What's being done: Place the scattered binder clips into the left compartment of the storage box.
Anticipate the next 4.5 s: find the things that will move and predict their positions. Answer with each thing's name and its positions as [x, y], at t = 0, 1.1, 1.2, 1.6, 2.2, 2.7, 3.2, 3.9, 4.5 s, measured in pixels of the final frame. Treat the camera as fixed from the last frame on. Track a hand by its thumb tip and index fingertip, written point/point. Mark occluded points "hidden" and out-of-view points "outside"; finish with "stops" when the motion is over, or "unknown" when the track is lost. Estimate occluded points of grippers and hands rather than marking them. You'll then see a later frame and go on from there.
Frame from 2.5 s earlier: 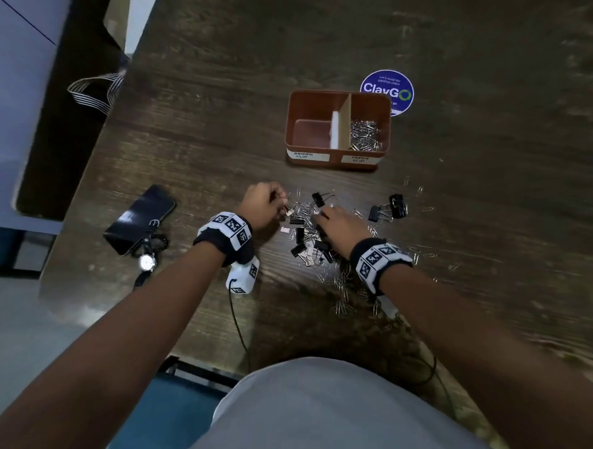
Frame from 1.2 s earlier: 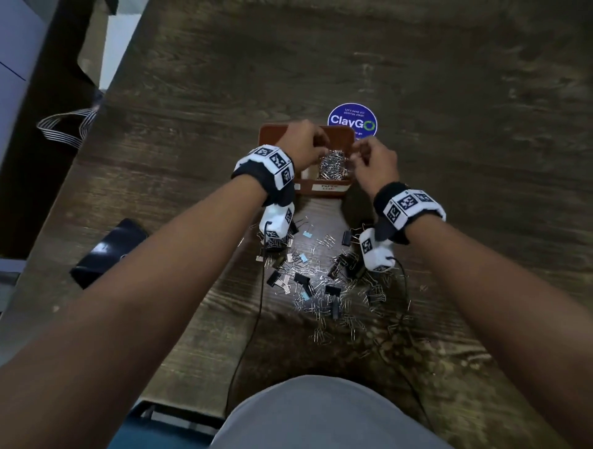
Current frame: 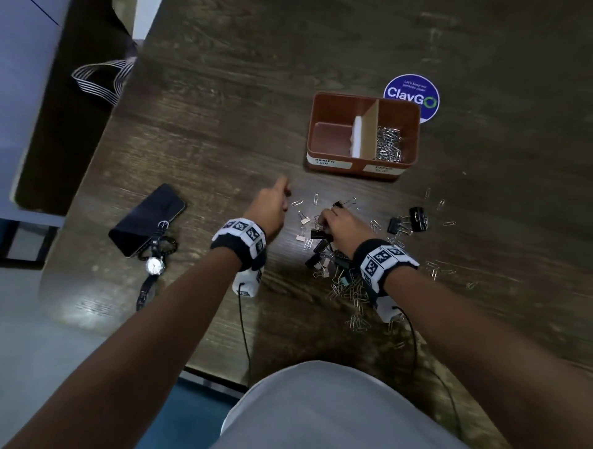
silver paper clip: hidden [371, 201] [379, 192] hidden hidden hidden hidden hidden hidden
left hand: [275, 206]/[288, 195] [313, 194]/[313, 200] [333, 188]/[332, 194] [399, 114]/[402, 114] [336, 186]/[336, 189] [314, 202]/[323, 198] [304, 203]/[311, 196] [312, 202]/[321, 209] [347, 225]/[358, 219]
right hand: [334, 230]/[322, 219] [378, 203]/[372, 197] [385, 194]/[379, 188] [433, 141]/[421, 133] [374, 214]/[365, 210] [370, 215]/[362, 208] [361, 242]/[359, 226] [362, 242]/[356, 228] [392, 222]/[378, 202]

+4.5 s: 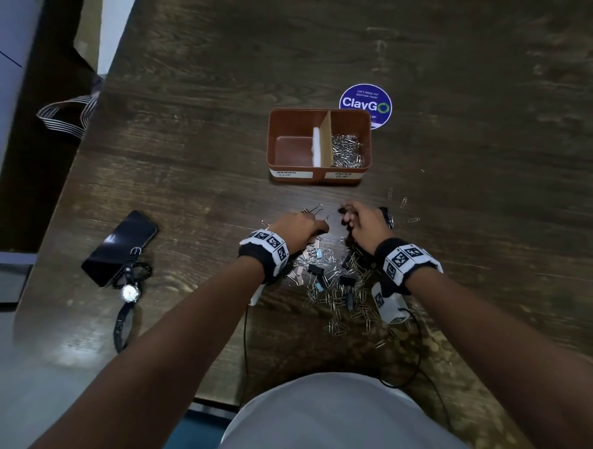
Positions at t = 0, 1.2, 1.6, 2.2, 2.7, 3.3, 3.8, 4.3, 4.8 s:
gray-blue binder clip: [362, 227] [362, 227] [362, 227] [362, 227] [362, 227] [362, 227] [362, 227] [358, 210] [358, 211]
left hand: [315, 232]/[326, 225] [348, 130]/[349, 127] [389, 176]/[395, 176] [393, 189]/[391, 188] [386, 185]/[386, 182] [350, 202]/[356, 207] [349, 238]/[347, 233] [335, 226]/[333, 230] [350, 192]/[356, 191]
right hand: [357, 224]/[343, 207] [403, 154]/[393, 146] [429, 193]/[426, 192] [415, 211]/[403, 195] [423, 212]/[426, 214] [419, 232]/[408, 217] [397, 239]/[388, 243] [372, 235]/[364, 226] [381, 223]/[378, 223]

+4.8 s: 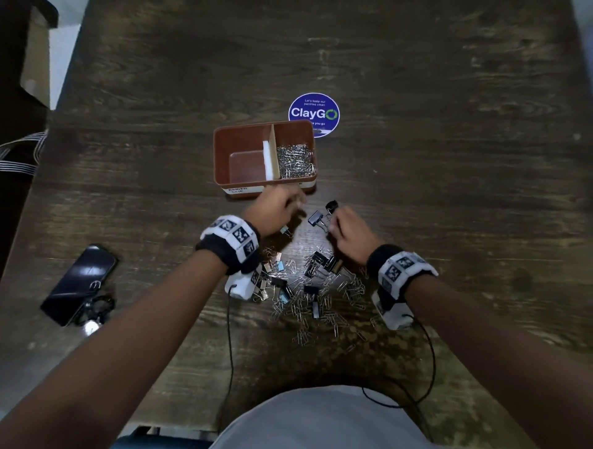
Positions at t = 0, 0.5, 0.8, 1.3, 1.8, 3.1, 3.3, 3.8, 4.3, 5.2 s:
left hand: [299, 202]/[306, 201] [287, 157]/[292, 153] [310, 238]/[313, 240] [317, 273]/[304, 260] [302, 273]/[301, 267] [305, 320]/[303, 294] [305, 317]/[299, 291] [309, 337]/[312, 331] [301, 317]/[300, 310] [282, 323]/[288, 317]
right hand: [335, 229]/[332, 229] [334, 164]/[324, 161] [339, 249]/[335, 249] [327, 257]/[320, 243] [340, 268]/[330, 257] [328, 316]/[325, 283] [324, 307]/[327, 291] [337, 300]/[332, 297] [337, 307]/[343, 306] [326, 311]/[324, 306]

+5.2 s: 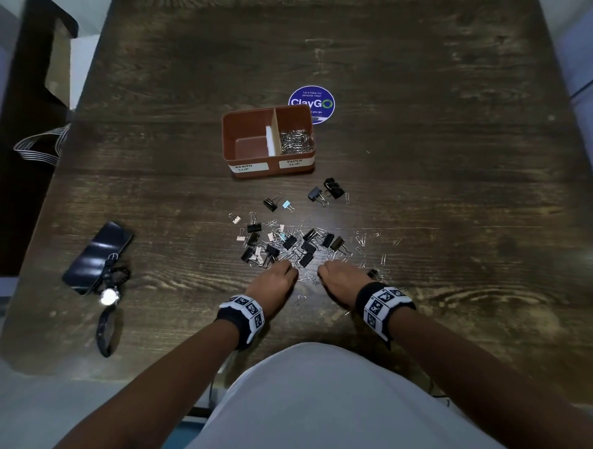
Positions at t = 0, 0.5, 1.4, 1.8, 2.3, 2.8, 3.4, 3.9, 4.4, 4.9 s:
left hand: [286, 288]/[291, 282] [288, 277]/[288, 278] [304, 284]/[314, 276] [320, 284]/[325, 278] [318, 281]/[320, 276] [289, 144]/[290, 140] [287, 247]/[285, 248] [282, 292]/[274, 282] [283, 292]/[284, 276] [284, 278]/[285, 276]
right hand: [327, 276]/[324, 273] [311, 150]/[315, 154] [377, 253]/[376, 242] [373, 299]/[372, 264] [381, 282]/[372, 273] [310, 125]/[306, 114] [318, 245]/[311, 244] [313, 269]/[302, 252] [313, 285]/[299, 265] [315, 280]/[307, 275]

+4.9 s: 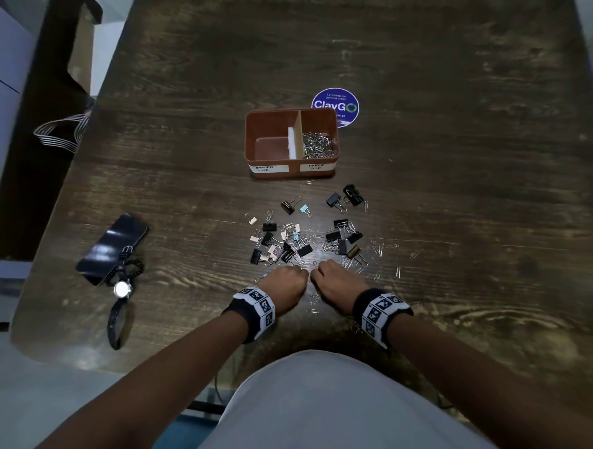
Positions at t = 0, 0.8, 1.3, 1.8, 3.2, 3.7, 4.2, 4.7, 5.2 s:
left hand: [298, 284]/[299, 281] [289, 153]/[290, 145] [323, 259]/[322, 241] [309, 251]/[315, 241] [323, 365]/[326, 350] [329, 347]/[331, 341] [293, 303]/[304, 308] [311, 277]/[309, 279] [312, 299]/[311, 285]
right hand: [329, 287]/[321, 281] [362, 152]/[362, 152] [374, 275]/[386, 244] [396, 262]/[385, 256] [372, 331]/[365, 323] [402, 327]/[397, 320] [394, 330]/[388, 324] [385, 292]/[379, 293] [363, 291]/[361, 291]

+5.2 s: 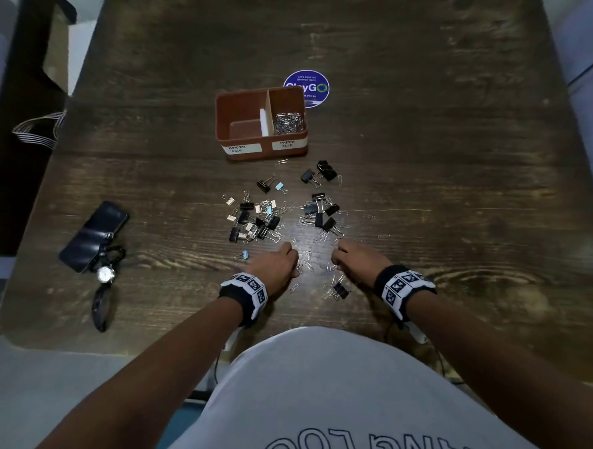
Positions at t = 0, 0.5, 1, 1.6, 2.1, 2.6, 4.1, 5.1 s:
left hand: [291, 272]/[290, 259] [288, 200]/[287, 192] [273, 90]/[271, 103] [320, 191]/[320, 191] [330, 268]/[337, 262] [335, 246]/[338, 239] [343, 252]/[345, 244] [266, 103]/[269, 96]
right hand: [339, 262]/[339, 262] [340, 203]/[331, 200] [305, 95]/[303, 101] [388, 240]/[391, 239] [396, 270]/[382, 260] [394, 241]/[382, 216] [374, 210]/[377, 213] [301, 97]/[303, 91]

